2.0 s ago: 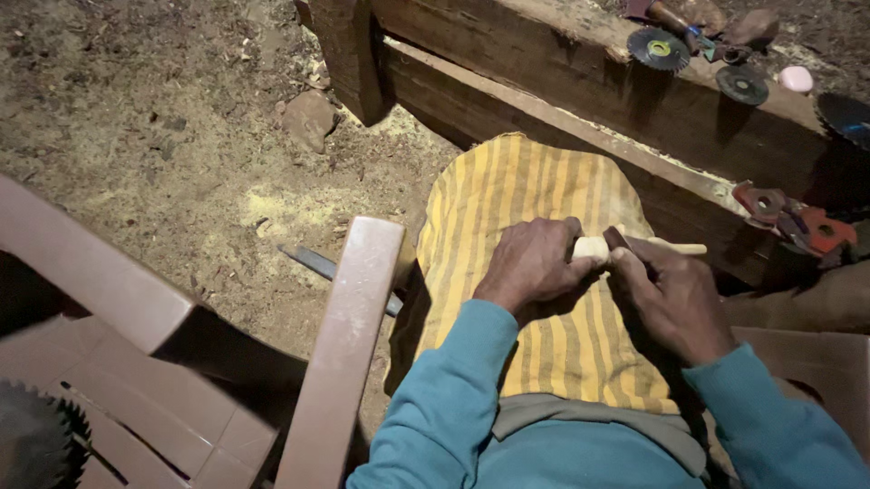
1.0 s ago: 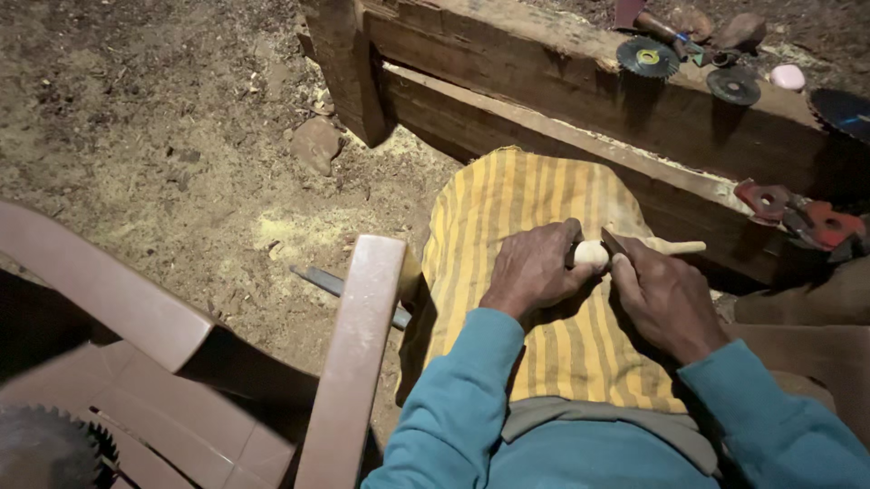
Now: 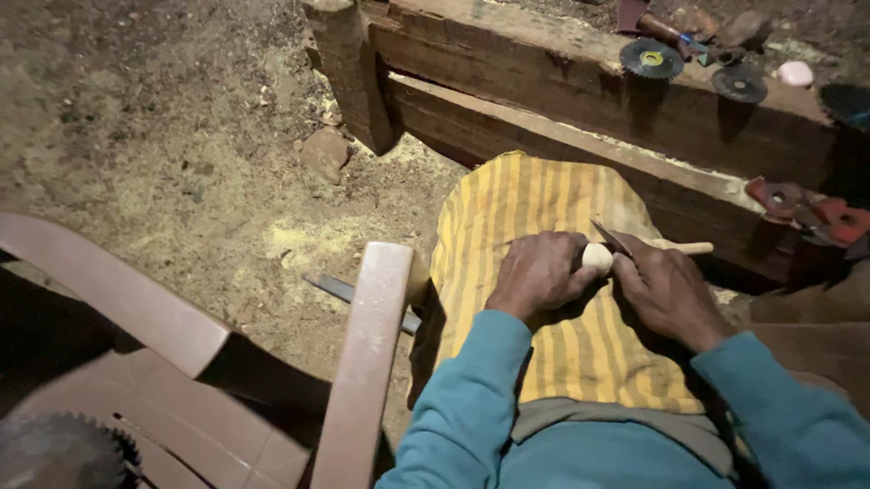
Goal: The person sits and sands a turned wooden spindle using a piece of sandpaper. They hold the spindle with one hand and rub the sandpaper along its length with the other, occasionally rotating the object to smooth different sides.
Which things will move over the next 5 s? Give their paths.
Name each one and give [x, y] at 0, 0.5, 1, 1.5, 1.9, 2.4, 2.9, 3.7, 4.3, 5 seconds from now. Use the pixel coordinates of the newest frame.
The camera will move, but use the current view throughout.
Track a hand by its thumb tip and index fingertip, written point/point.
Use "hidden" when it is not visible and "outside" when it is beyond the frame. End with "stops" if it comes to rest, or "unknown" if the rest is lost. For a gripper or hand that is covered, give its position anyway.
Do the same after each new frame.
turned wooden spindle: [600, 257] [603, 262] [600, 259] [598, 253] [598, 255] [594, 256] [592, 259] [593, 263] [575, 172] [561, 189]
piece of sandpaper: [612, 240] [610, 255] [606, 241] [608, 235] [605, 236] [606, 243] [606, 247] [598, 241] [754, 171] [665, 218]
left hand: [602, 270]/[582, 257] [608, 275]/[589, 255] [606, 273]/[588, 244] [602, 267]/[585, 245] [606, 262]/[582, 247] [595, 263]/[580, 247] [598, 271]/[577, 247] [600, 271]/[583, 248] [558, 199]/[568, 202] [601, 203]/[588, 177]
right hand: [621, 259]/[617, 239] [615, 273]/[608, 243] [622, 258]/[593, 236] [624, 258]/[606, 229] [617, 251]/[598, 242] [623, 262]/[600, 235] [620, 261]/[598, 226] [617, 263]/[589, 243] [742, 222]/[734, 174] [663, 210]/[631, 223]

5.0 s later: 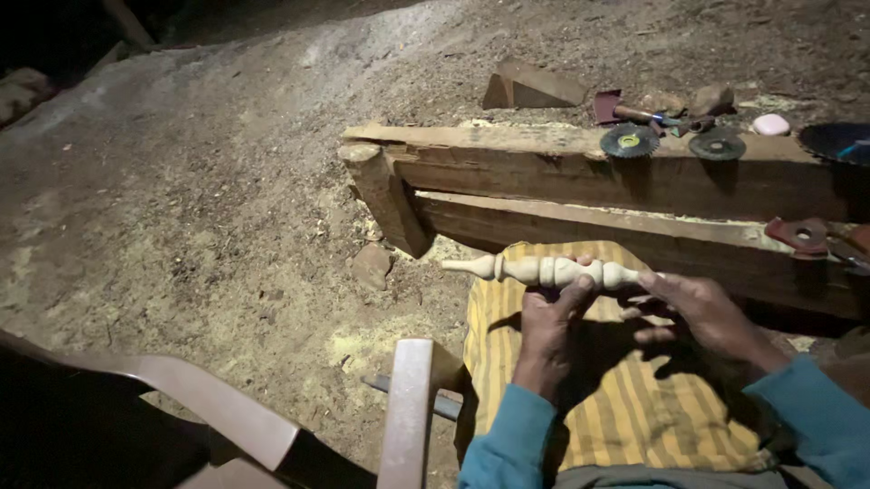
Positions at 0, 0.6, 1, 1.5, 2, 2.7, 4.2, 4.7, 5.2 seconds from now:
turned wooden spindle: [555, 272] [566, 277] [568, 279] [576, 275] [574, 270] [560, 277] outside outside outside
piece of sandpaper: [658, 281] [646, 271] [651, 256] [663, 251] [661, 247] [648, 257] outside outside hidden
left hand: [586, 281]/[573, 260] [580, 275]/[567, 267] [587, 284]/[561, 268] [521, 272]/[560, 263] [558, 276]/[562, 270] [580, 284]/[551, 261] outside outside outside
right hand: [651, 276]/[630, 289] [657, 285]/[644, 280] [653, 297]/[650, 277] [662, 291]/[660, 271] [667, 291]/[663, 271] [649, 297]/[646, 275] outside outside unknown

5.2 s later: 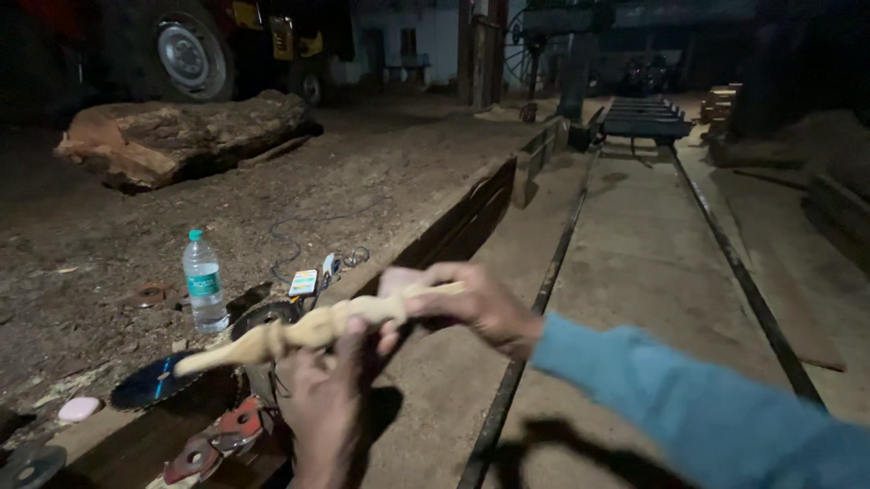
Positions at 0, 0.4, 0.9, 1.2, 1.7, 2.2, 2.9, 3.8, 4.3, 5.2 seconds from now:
turned wooden spindle: [324, 326] [494, 290] [529, 303] [515, 318] [517, 331] [508, 334] [505, 328] [484, 323] [482, 333] [479, 330]
piece of sandpaper: [401, 283] [561, 273] [595, 280] [583, 294] [582, 307] [576, 317] [573, 314] [550, 317] [544, 322] [537, 315]
left hand: [355, 323]/[363, 318] [539, 296]/[508, 280] [574, 306]/[538, 298] [535, 310]/[525, 312] [566, 335]/[515, 318] [562, 333]/[510, 330] [553, 334]/[500, 310] [508, 322]/[489, 313] [534, 342]/[482, 315] [517, 332]/[468, 317]
right hand: [415, 304]/[411, 302] [585, 302]/[569, 298] [623, 324]/[607, 307] [613, 323]/[593, 322] [606, 349]/[589, 337] [598, 366]/[585, 349] [590, 362]/[577, 346] [571, 361]/[556, 350] [564, 369]/[548, 352] [564, 348]/[539, 346]

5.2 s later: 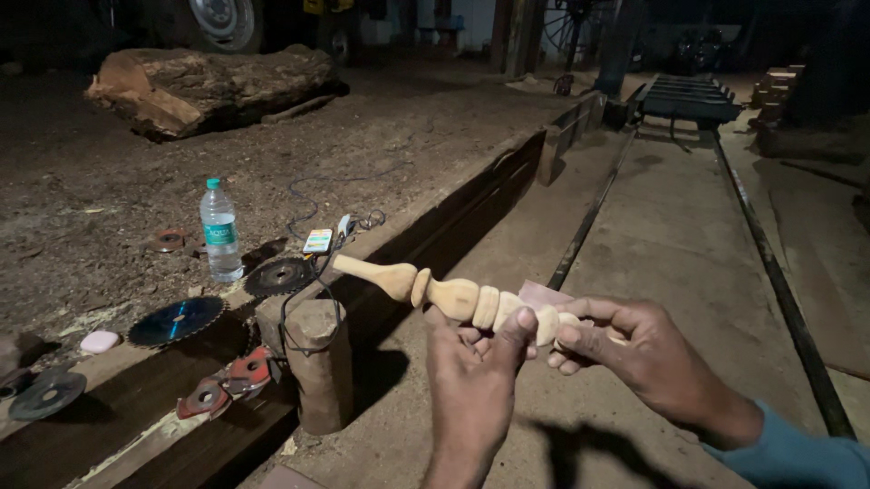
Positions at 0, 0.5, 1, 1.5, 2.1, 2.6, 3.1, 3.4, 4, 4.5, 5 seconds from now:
turned wooden spindle: [484, 306] [468, 307] [454, 301] [358, 303] outside outside outside outside outside stops
piece of sandpaper: [544, 296] [534, 294] [523, 292] [484, 274] outside outside outside outside outside outside outside
left hand: [523, 309]/[474, 292] [513, 312]/[472, 289] [486, 303]/[425, 282] [378, 304]/[315, 288] outside outside outside outside outside outside outside
right hand: [569, 330]/[543, 327] [566, 327]/[536, 313] [558, 324]/[523, 320] [505, 295]/[494, 291] outside outside outside outside outside outside outside

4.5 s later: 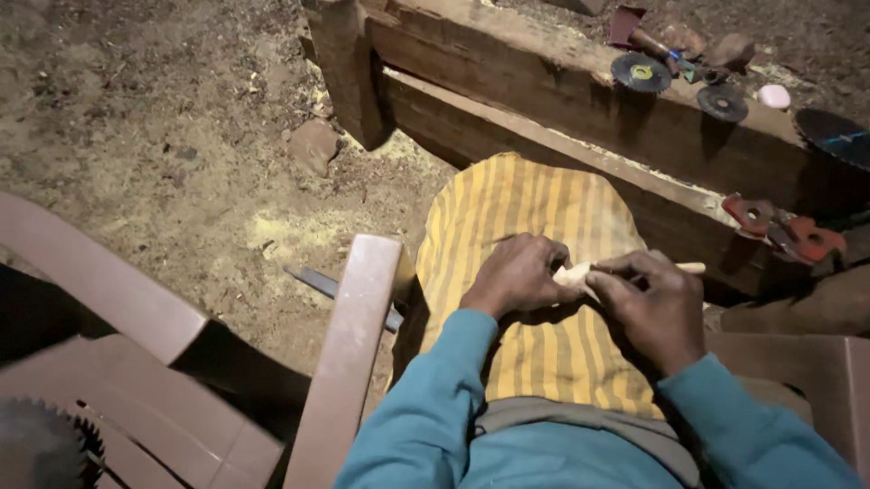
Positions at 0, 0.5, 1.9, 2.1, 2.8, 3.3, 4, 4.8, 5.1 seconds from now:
piece of sandpaper: [593, 287] [593, 270] [595, 267] [596, 259] [590, 269] [593, 258] [592, 261] [591, 270] [589, 271]
right hand: [593, 276]/[605, 265] [592, 252]/[604, 243] [596, 251]/[609, 243] [593, 248]/[612, 243] [591, 258]/[608, 251] [591, 240]/[606, 231] [590, 246]/[606, 237] [589, 255]/[609, 249] [588, 256]/[607, 249]

